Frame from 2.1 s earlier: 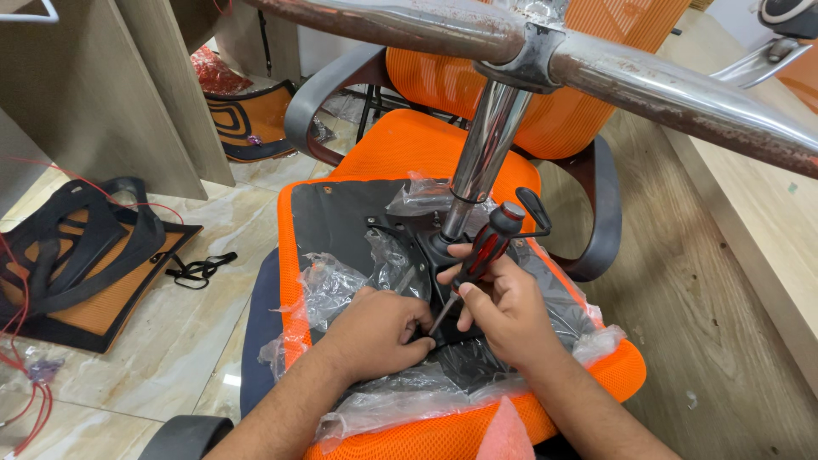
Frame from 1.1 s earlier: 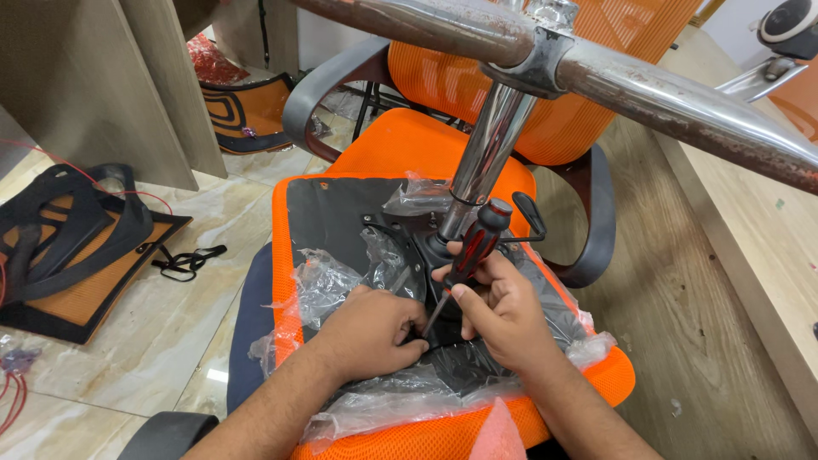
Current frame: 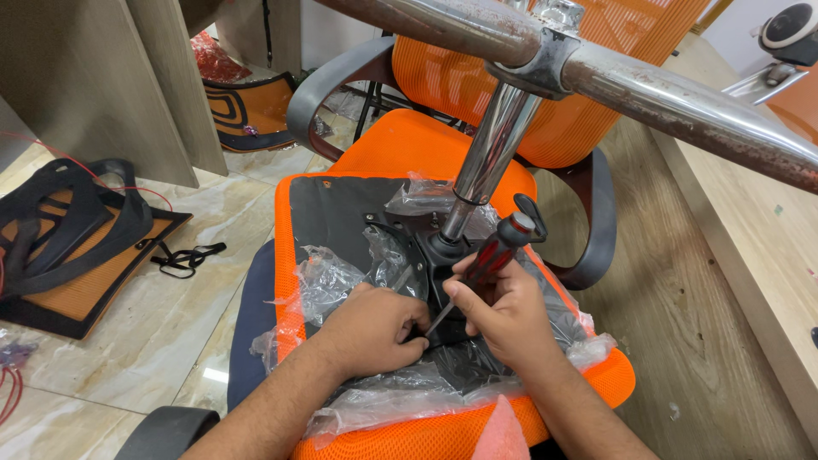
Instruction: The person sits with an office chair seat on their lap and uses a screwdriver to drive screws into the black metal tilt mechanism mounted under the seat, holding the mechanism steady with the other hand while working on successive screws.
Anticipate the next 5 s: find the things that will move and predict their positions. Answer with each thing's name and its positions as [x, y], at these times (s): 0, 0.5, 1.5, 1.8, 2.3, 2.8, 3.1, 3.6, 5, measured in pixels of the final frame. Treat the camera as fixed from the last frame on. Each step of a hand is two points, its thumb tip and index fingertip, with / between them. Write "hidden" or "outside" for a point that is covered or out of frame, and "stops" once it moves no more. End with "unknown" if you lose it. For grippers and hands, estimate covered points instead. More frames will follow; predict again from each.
red and black screwdriver: [482, 267] [469, 263] [464, 261] [462, 264] [476, 260] [478, 260] [470, 260] stops
right hand: [451, 288]/[458, 269] [460, 289]/[457, 256] [438, 272]/[453, 247] [436, 279]/[453, 257] [456, 273]/[464, 254] [450, 277]/[467, 254] [450, 279]/[476, 265] [461, 276]/[461, 248] [458, 277]/[450, 251]

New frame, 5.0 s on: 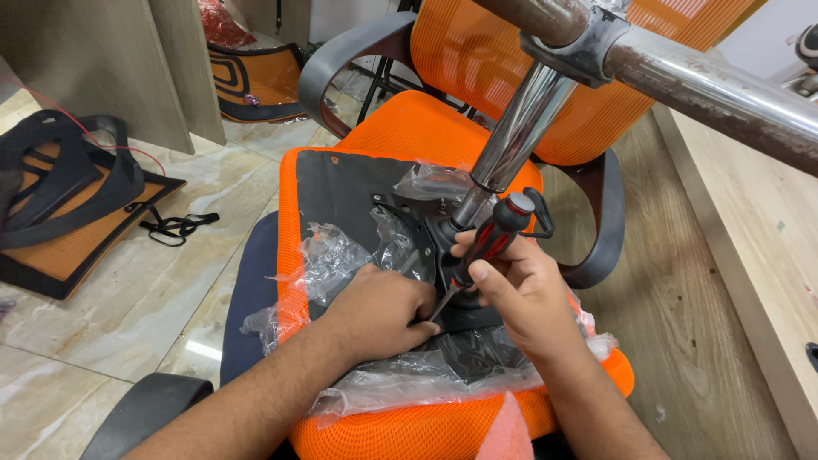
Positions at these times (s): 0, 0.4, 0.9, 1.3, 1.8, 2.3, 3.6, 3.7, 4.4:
red and black screwdriver: [483, 252] [484, 254] [491, 248] [491, 250] [497, 253] [493, 247] [500, 255] stops
left hand: [432, 336]/[417, 326] [431, 339]/[420, 325] [428, 336]/[420, 326] [431, 336]/[416, 326] [434, 336]/[420, 326] [435, 332]/[427, 319] [443, 330]/[431, 319] [447, 326]/[440, 318] [442, 330]/[422, 321]
right hand: [476, 267]/[468, 240] [469, 265]/[481, 229] [494, 259]/[493, 226] [491, 261]/[488, 223] [474, 262]/[486, 225] [481, 264]/[504, 225] [470, 273]/[476, 254] stops

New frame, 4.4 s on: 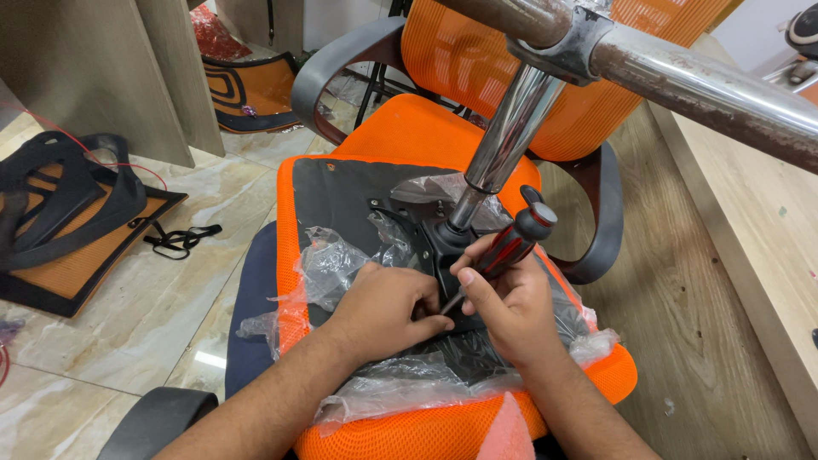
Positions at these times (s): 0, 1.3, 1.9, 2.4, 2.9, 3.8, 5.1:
red and black screwdriver: [498, 253] [488, 246] [491, 251] [496, 251] [488, 248] [481, 258] [470, 253]
left hand: [442, 330]/[422, 322] [441, 331]/[422, 319] [429, 342]/[427, 321] stops
right hand: [464, 274]/[470, 254] [466, 276]/[474, 245] [497, 281]/[484, 236] [498, 261]/[500, 224] [495, 240]/[493, 209] [503, 237]/[486, 214] [511, 217]/[463, 230]

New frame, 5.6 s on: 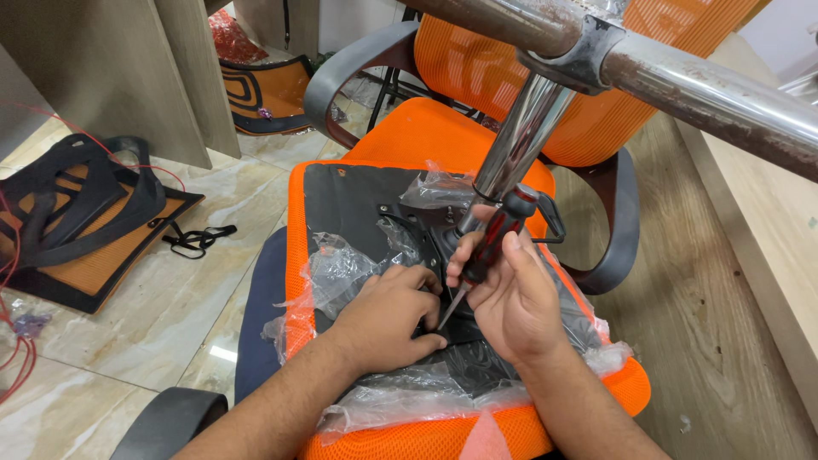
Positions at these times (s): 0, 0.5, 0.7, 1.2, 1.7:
right hand: [515, 235]/[482, 216] [531, 237]/[493, 217] [496, 247]/[487, 221] [503, 256]/[496, 213] [485, 266]/[472, 242]

